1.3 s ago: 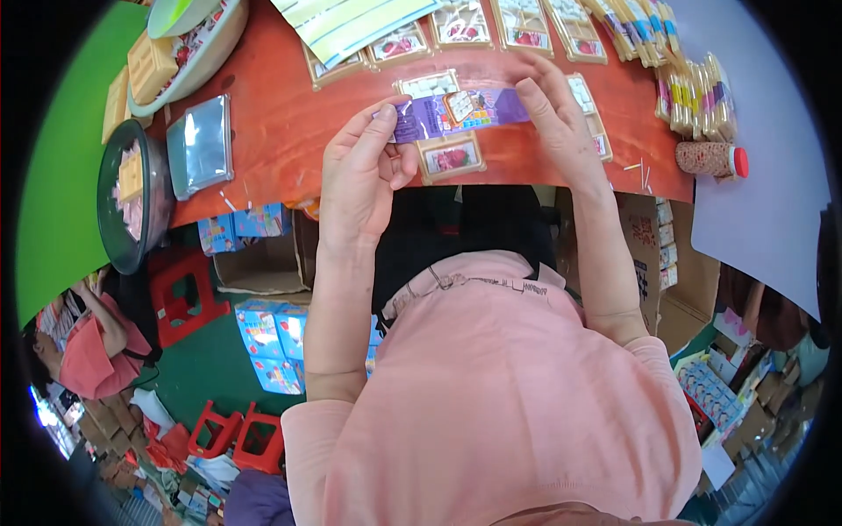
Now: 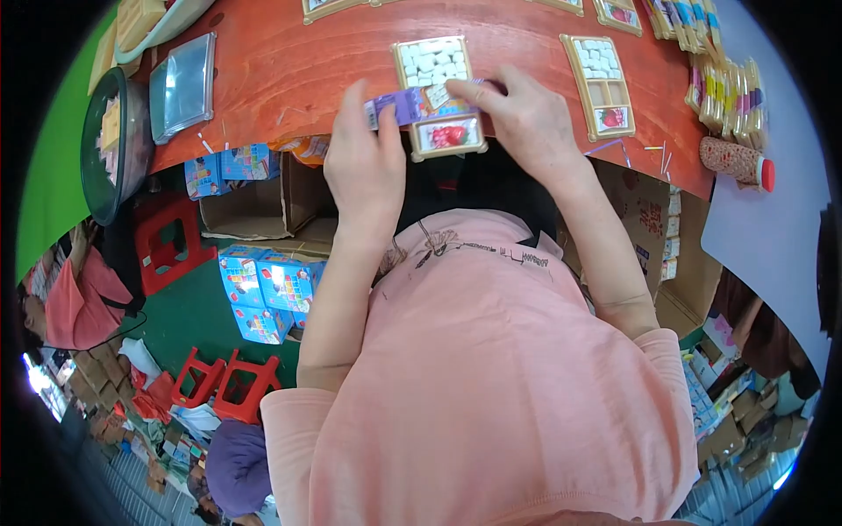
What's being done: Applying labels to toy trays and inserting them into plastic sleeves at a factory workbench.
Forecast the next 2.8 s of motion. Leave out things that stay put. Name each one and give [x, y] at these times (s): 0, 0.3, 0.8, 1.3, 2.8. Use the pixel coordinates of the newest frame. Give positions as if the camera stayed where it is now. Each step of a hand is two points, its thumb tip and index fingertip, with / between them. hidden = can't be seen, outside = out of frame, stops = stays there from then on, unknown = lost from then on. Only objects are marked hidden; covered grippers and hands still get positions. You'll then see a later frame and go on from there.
purple printed label strip: [434, 101] [417, 133] [474, 186] [448, 159] [499, 144]
beige toy tray with white pieces: [439, 97] [424, 127] [496, 159] [440, 129] [509, 125]
left hand: [397, 109]/[371, 78] [405, 148]/[406, 140] [471, 187]/[469, 158] [443, 172]/[434, 150] [497, 154]/[497, 128]
right hand: [489, 103]/[456, 87] [473, 132]/[441, 112] [498, 155]/[492, 129] [545, 149]/[526, 124] [508, 159]/[533, 99]

